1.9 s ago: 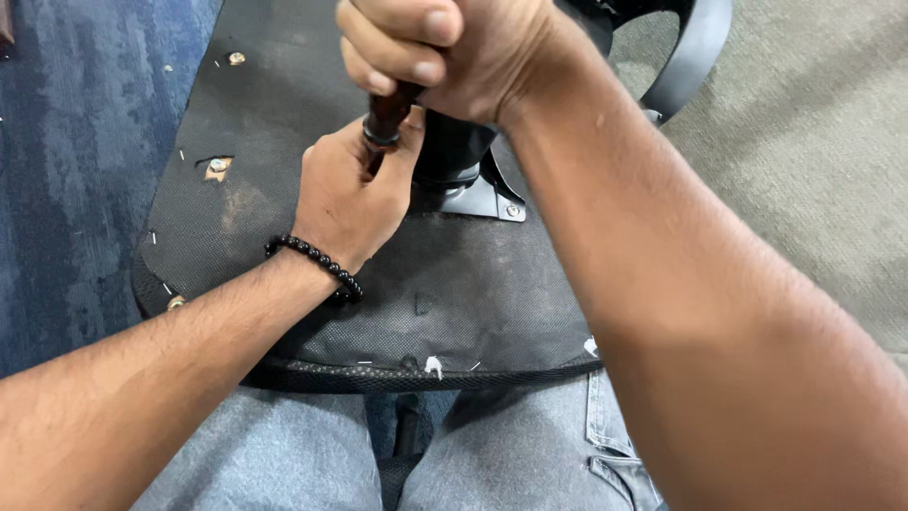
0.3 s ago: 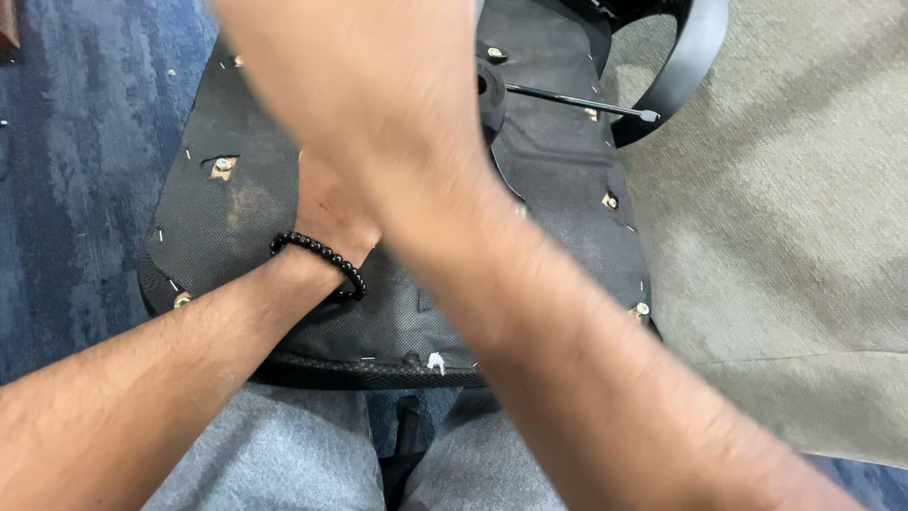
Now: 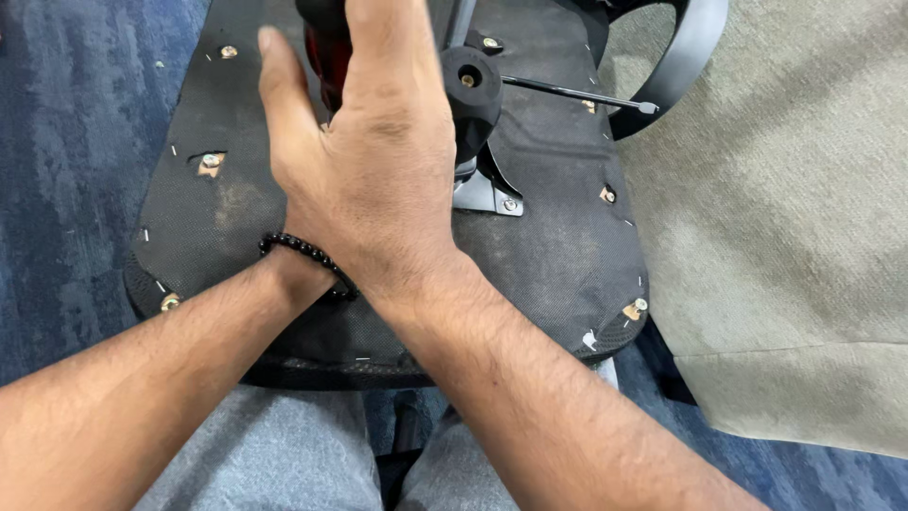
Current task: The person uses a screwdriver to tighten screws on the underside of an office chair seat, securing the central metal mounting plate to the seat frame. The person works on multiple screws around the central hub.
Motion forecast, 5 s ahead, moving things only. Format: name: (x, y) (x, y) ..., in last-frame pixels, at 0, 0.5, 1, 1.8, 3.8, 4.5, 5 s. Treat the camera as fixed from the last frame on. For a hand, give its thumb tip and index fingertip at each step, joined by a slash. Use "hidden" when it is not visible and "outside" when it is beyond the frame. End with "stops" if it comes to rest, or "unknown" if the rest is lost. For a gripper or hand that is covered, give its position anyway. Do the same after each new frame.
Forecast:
red and black handled screwdriver: (329, 71) (398, 79) (312, 40) (355, 92) (343, 89) (337, 83) (352, 83)
left hand: (396, 166)/(392, 165) (407, 159)/(389, 157) (390, 155)/(379, 156) (376, 138)/(374, 151) (370, 136)/(351, 151) (370, 137)/(346, 145) (370, 138)/(365, 122)
right hand: (274, 43)/(327, 3) (308, 29)/(335, 84) outside/(258, 71) outside/(324, 54) outside/(334, 17) outside/(329, 26) outside/(351, 33)

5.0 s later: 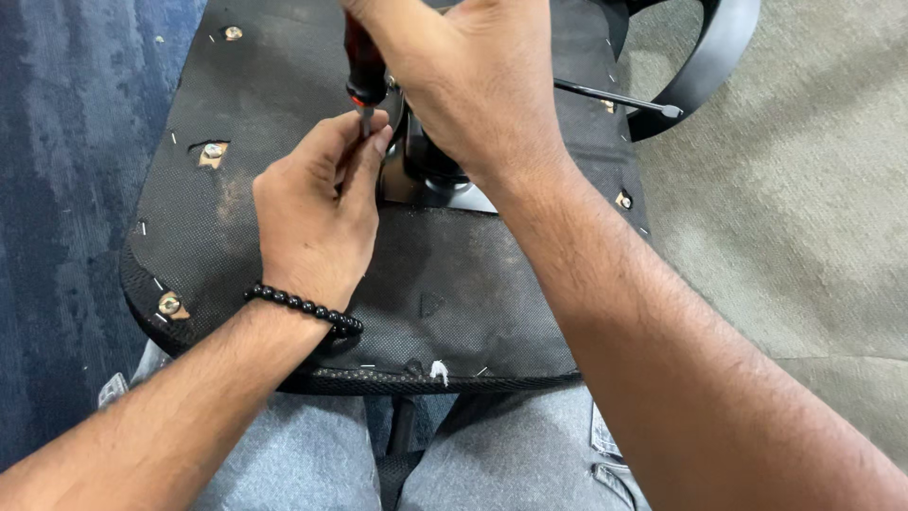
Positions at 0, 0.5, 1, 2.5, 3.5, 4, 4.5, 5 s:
left hand: (382, 138)/(377, 120) (383, 135)/(370, 127) (380, 144)/(378, 124) (373, 135)/(363, 143) (380, 145)/(381, 133) (366, 154)/(364, 136) (360, 176)/(359, 144) (373, 168)/(366, 145)
right hand: outside/(369, 26) outside outside outside outside/(361, 12) outside/(371, 4) outside outside/(395, 23)

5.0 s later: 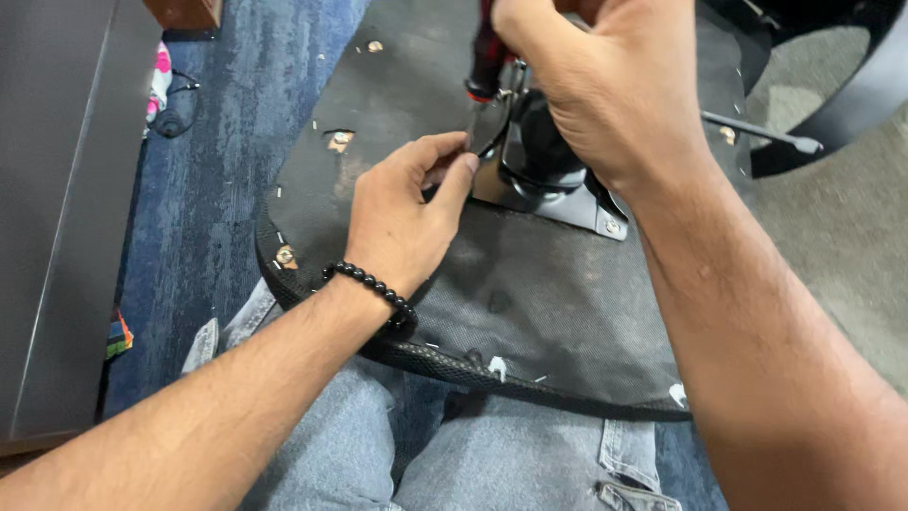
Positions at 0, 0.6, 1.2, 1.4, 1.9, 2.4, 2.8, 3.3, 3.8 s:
red and black handled screwdriver: (484, 77) (494, 79) (482, 75) (477, 66) (457, 78) (445, 61) (466, 96) (468, 89) (476, 92)
left hand: (465, 163)/(464, 142) (469, 160)/(462, 148) (458, 158)/(462, 136) (453, 159)/(457, 138) (458, 157)/(456, 143) (459, 161)/(451, 159) (461, 167)/(463, 143) (464, 165)/(466, 139) (461, 164)/(473, 124)
right hand: outside/(502, 26) (510, 1)/(506, 22) outside outside (450, 12)/(462, 19) (399, 79)/(439, 51) (406, 59)/(455, 47) (434, 26)/(472, 46) (484, 56)/(475, 58)

